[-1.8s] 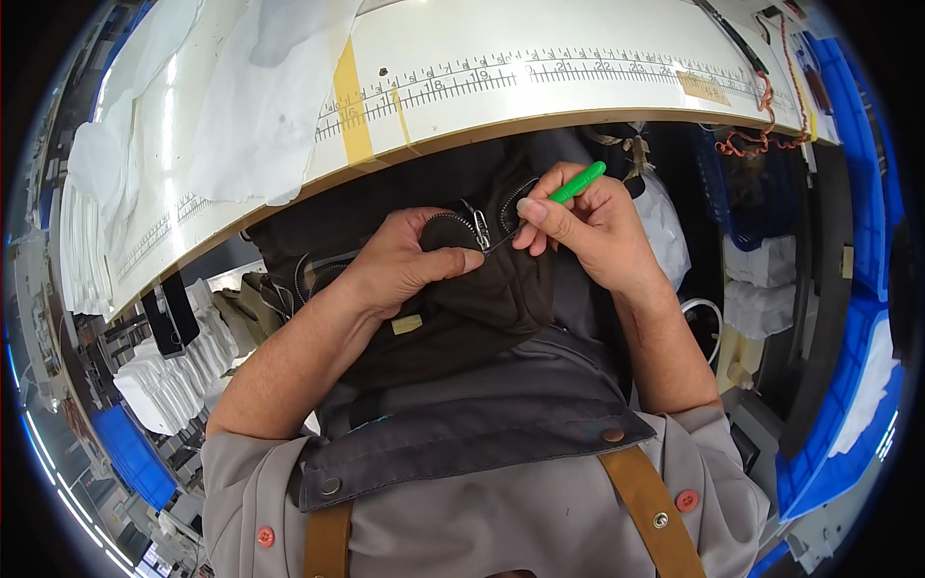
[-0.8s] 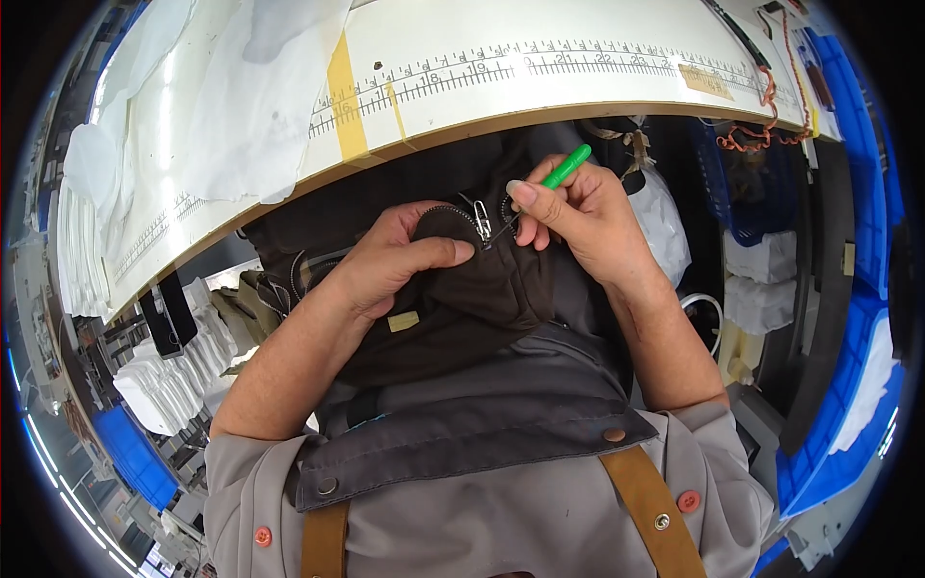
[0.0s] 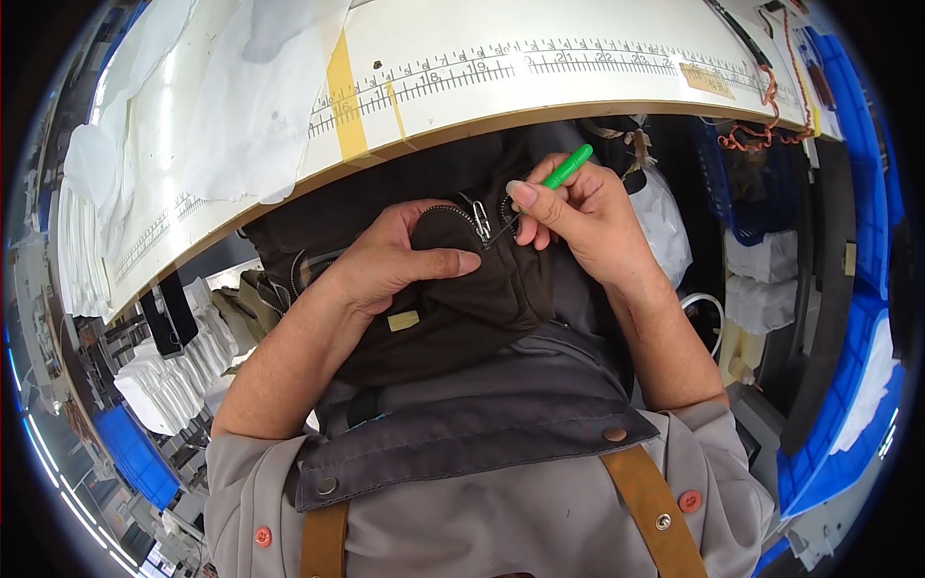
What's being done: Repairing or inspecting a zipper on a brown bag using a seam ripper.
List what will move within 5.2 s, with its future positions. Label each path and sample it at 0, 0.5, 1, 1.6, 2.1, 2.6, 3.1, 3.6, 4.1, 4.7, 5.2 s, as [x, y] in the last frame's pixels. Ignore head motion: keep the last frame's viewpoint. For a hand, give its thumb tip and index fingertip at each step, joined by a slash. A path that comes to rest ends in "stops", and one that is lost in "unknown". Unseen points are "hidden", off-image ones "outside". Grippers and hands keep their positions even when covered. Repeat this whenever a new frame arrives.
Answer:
green-handled seam ripper: [555, 178] [552, 178] [553, 178] [556, 177] [551, 178] [548, 179] [552, 180] [555, 181] [581, 175] stops
right hand: [519, 190]/[524, 209] [512, 195]/[521, 210] [512, 198]/[520, 211] [517, 188]/[522, 209] [511, 192]/[519, 212] [506, 193]/[518, 212] [515, 187]/[521, 213] [519, 185]/[523, 212] [549, 173]/[548, 202] [545, 176]/[541, 200] [542, 178]/[540, 200]

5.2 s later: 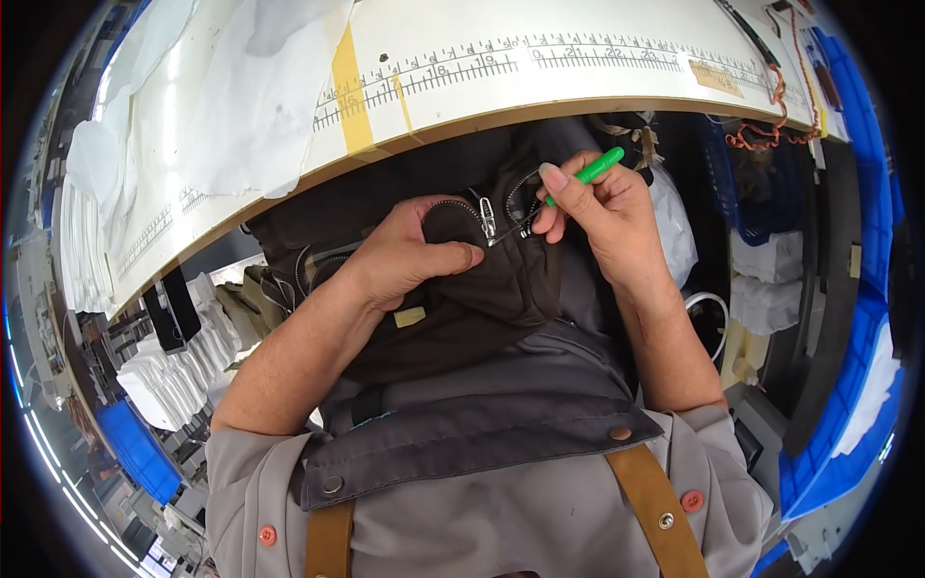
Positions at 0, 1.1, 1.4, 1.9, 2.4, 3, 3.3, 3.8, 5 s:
green-handled seam ripper: [584, 175] [584, 172] [584, 171] [583, 176] [638, 181] [626, 271] [606, 264] [595, 260] [603, 195]
right hand: [550, 174]/[548, 196] [556, 167]/[551, 189] [555, 166]/[551, 188] [557, 169]/[550, 190] [625, 165]/[599, 176] [587, 270]/[582, 239] [556, 281]/[567, 238] [541, 284]/[553, 239] [579, 186]/[556, 211]

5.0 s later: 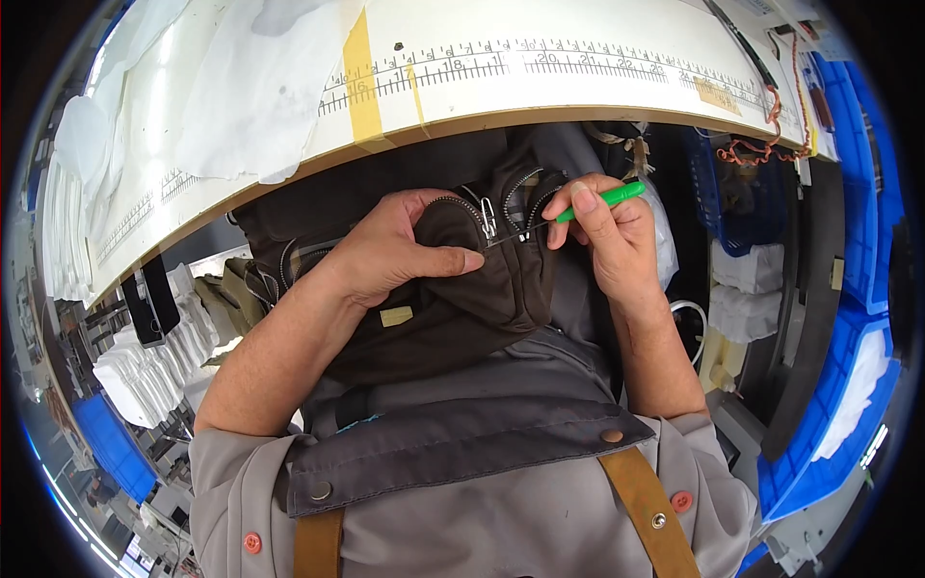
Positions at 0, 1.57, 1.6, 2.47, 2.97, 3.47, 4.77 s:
green-handled seam ripper: [600, 201] [598, 186] [600, 186] [597, 187] [596, 188] [597, 188] [592, 173]

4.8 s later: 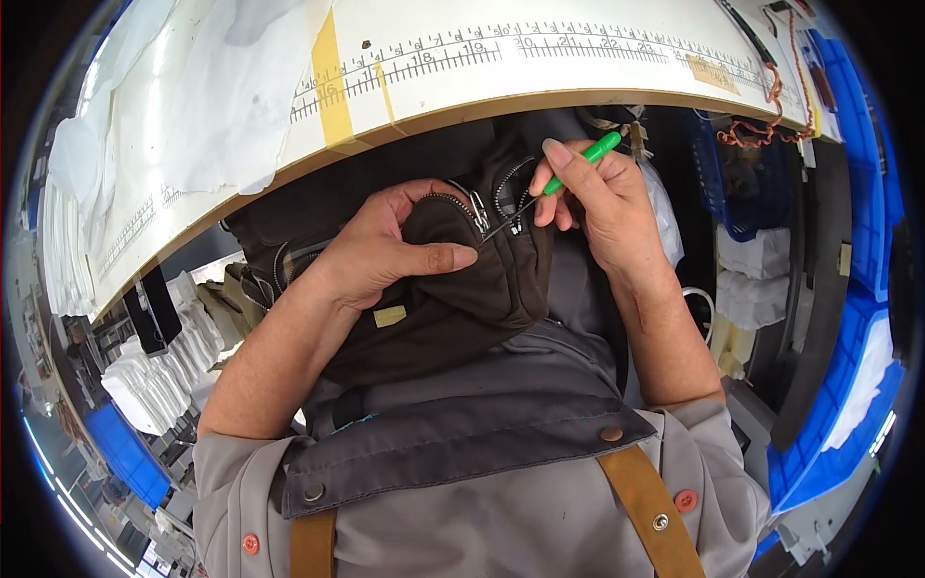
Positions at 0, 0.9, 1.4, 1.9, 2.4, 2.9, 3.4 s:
brown zippered bag: [444, 290] [444, 290] [445, 296] [451, 280] [503, 321] [799, 459] [717, 322]
green-handled seam ripper: [582, 162] hidden hidden [629, 165] [623, 284] [812, 485] [751, 317]
left hand: [471, 265]/[470, 211] [475, 261]/[471, 213] [476, 268]/[473, 217] [480, 260]/[474, 206] [530, 298]/[533, 250] [751, 480]/[821, 401] [599, 61]/[634, 37]

